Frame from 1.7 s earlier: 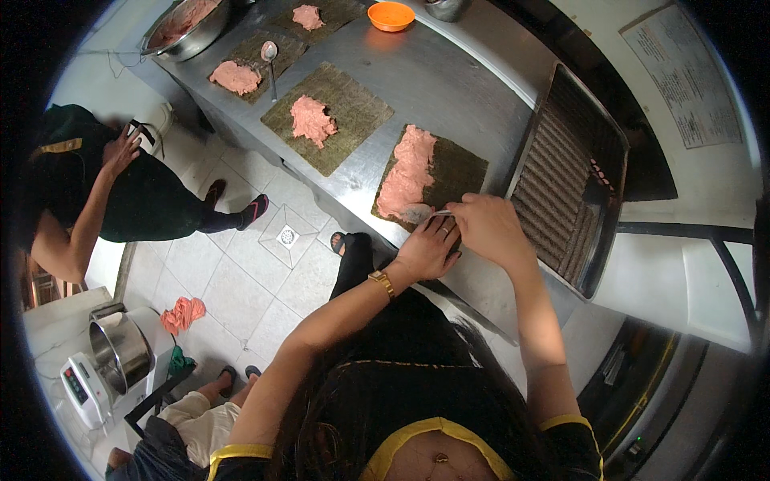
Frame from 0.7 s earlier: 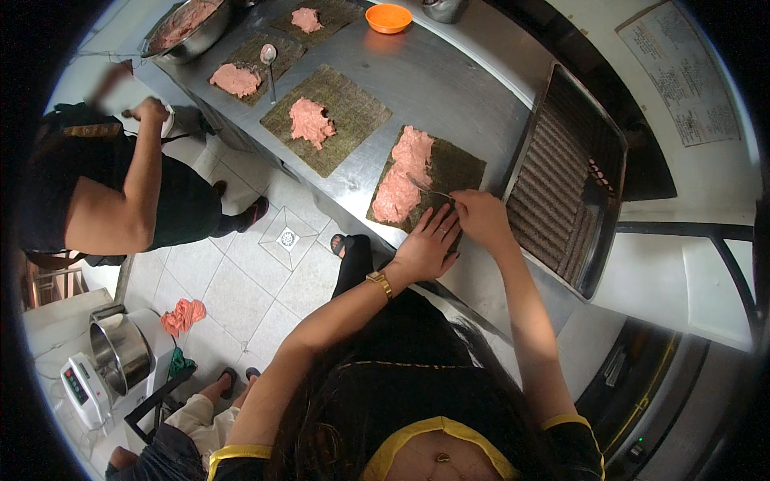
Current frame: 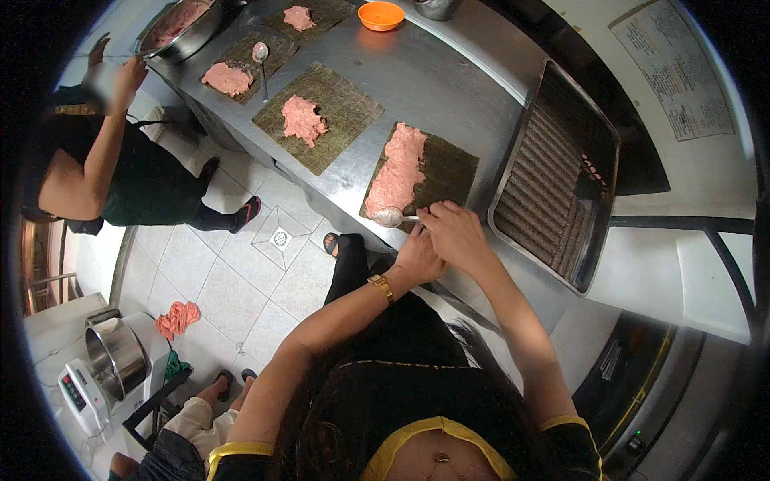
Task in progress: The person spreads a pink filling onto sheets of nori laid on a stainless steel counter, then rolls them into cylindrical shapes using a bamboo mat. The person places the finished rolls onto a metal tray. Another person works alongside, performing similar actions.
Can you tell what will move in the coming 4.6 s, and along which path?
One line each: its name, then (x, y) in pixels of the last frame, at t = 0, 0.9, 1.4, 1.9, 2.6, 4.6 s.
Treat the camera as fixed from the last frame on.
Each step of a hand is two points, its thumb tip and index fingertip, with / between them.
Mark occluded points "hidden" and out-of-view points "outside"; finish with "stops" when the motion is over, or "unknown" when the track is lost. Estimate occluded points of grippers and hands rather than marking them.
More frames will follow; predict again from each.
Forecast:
metal spoon: (401, 218) (390, 187) (414, 190) (418, 146) (432, 157) (427, 193)
left hand: (451, 254)/(456, 222) (454, 250)/(453, 225) (454, 250)/(454, 219) (451, 250)/(454, 215) (440, 266)/(443, 220) (352, 225)/(360, 214)
right hand: (431, 226)/(422, 213) (423, 195)/(409, 182) (443, 199)/(433, 185) (446, 160)/(442, 153) (444, 175)/(440, 164) (433, 221)/(425, 212)

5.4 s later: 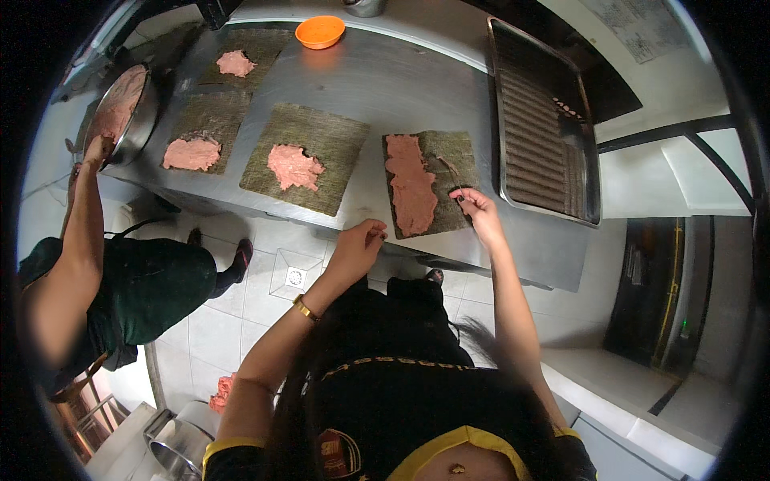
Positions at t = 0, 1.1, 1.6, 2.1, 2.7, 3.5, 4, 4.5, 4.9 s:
metal spoon: (454, 179) (427, 250) (415, 222) (407, 172) (428, 172) (433, 138) (434, 143) (429, 175) (428, 132)
left hand: (378, 237)/(381, 225) (400, 269)/(410, 245) (402, 270)/(409, 246) (405, 270)/(409, 247) (387, 211)/(388, 186) (394, 211)/(398, 189) stops
right hand: (459, 200)/(451, 197) (428, 285)/(436, 262) (410, 255)/(422, 240) (411, 186)/(415, 179) (449, 189)/(439, 172) (456, 149)/(448, 142) (462, 156)/(447, 144) (457, 182)/(443, 170) (452, 143)/(444, 134)

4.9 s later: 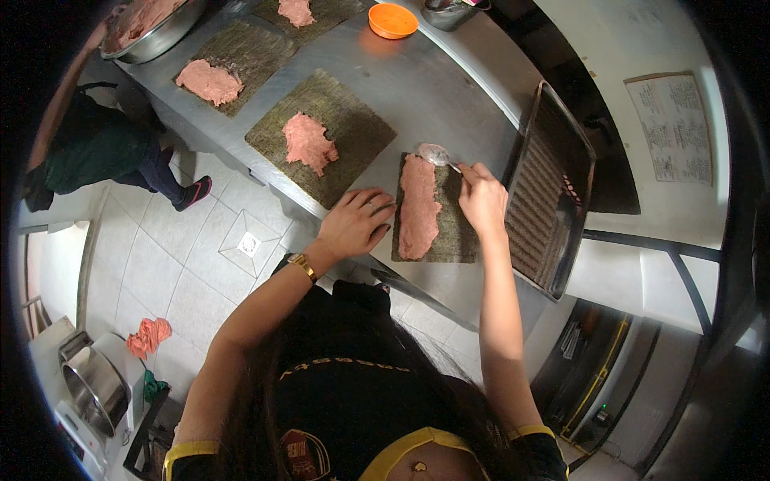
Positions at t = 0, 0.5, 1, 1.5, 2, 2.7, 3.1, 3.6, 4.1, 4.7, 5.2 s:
metal spoon: (448, 162) (429, 222) (425, 248) (423, 255) (433, 260) (436, 244) (435, 215) (441, 177) (443, 155) (440, 171) (442, 167)
right hand: (466, 182)/(461, 171) (443, 246)/(437, 236) (443, 266)/(438, 255) (442, 276)/(435, 264) (454, 283)/(447, 271) (457, 265)/(451, 246) (457, 228)/(450, 214) (459, 185)/(453, 177) (462, 170)/(458, 165) (458, 185)/(460, 181) (459, 182)/(461, 177)

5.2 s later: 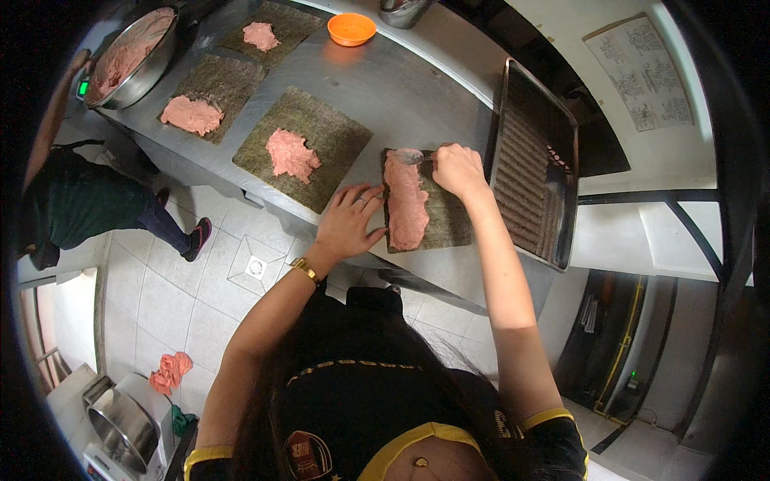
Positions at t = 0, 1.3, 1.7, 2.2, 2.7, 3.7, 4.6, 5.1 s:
metal spoon: (422, 158) (417, 160) (424, 157) (431, 159) (436, 161) (422, 160) (426, 202) (437, 197)
right hand: (441, 169)/(443, 164) (436, 168)/(437, 165) (442, 168)/(443, 164) (452, 172)/(451, 166) (457, 171)/(450, 165) (448, 168)/(442, 163) (445, 217)/(437, 210) (453, 216)/(443, 203)

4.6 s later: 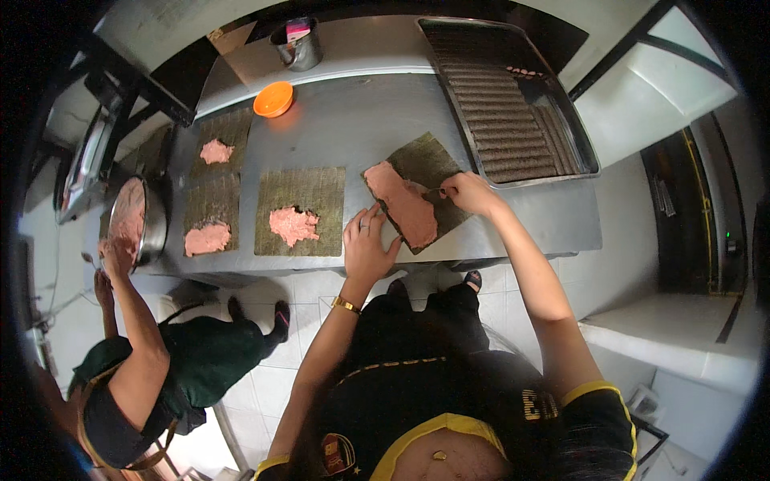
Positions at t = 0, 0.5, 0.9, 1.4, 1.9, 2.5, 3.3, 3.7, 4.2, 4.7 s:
metal spoon: (428, 191) (434, 181) (410, 170) (431, 203) (456, 230) (432, 242) (416, 179) (443, 210) (449, 225) (426, 245)
left hand: (396, 240)/(383, 216) (393, 158)/(385, 143) (398, 151)/(400, 147) (394, 151)/(400, 148) (396, 151)/(398, 146) (401, 152)/(400, 147) stops
right hand: (452, 194)/(443, 193) (458, 189)/(444, 183) (432, 174)/(420, 169) (460, 208)/(439, 201) (485, 235)/(464, 227) (454, 266)/(442, 244) (446, 172)/(428, 171) (471, 199)/(451, 198) (475, 237)/(458, 223) (443, 262)/(433, 242)

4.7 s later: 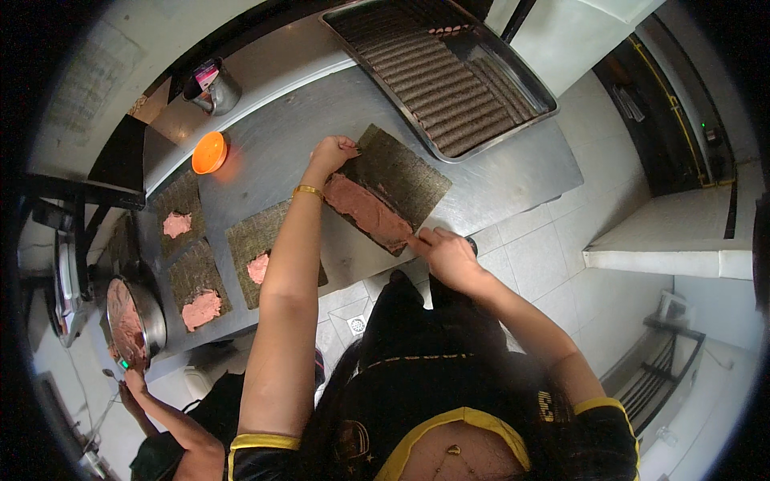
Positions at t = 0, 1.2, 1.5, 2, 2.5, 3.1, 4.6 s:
metal spoon: (405, 242) (415, 236) (424, 226) (413, 171) (391, 225) (384, 209) (374, 201)
left hand: (355, 154)/(352, 148) (356, 158)/(353, 151) (356, 149)/(348, 136) (466, 210)/(434, 182) (463, 206)/(431, 182) (475, 206)/(436, 183) (473, 206)/(433, 185)
right hand: (428, 253)/(411, 237) (445, 259)/(424, 239) (461, 241)/(439, 224) (447, 183)/(427, 170) (443, 203)/(427, 186) (404, 186)/(383, 197) (390, 180)/(371, 193)

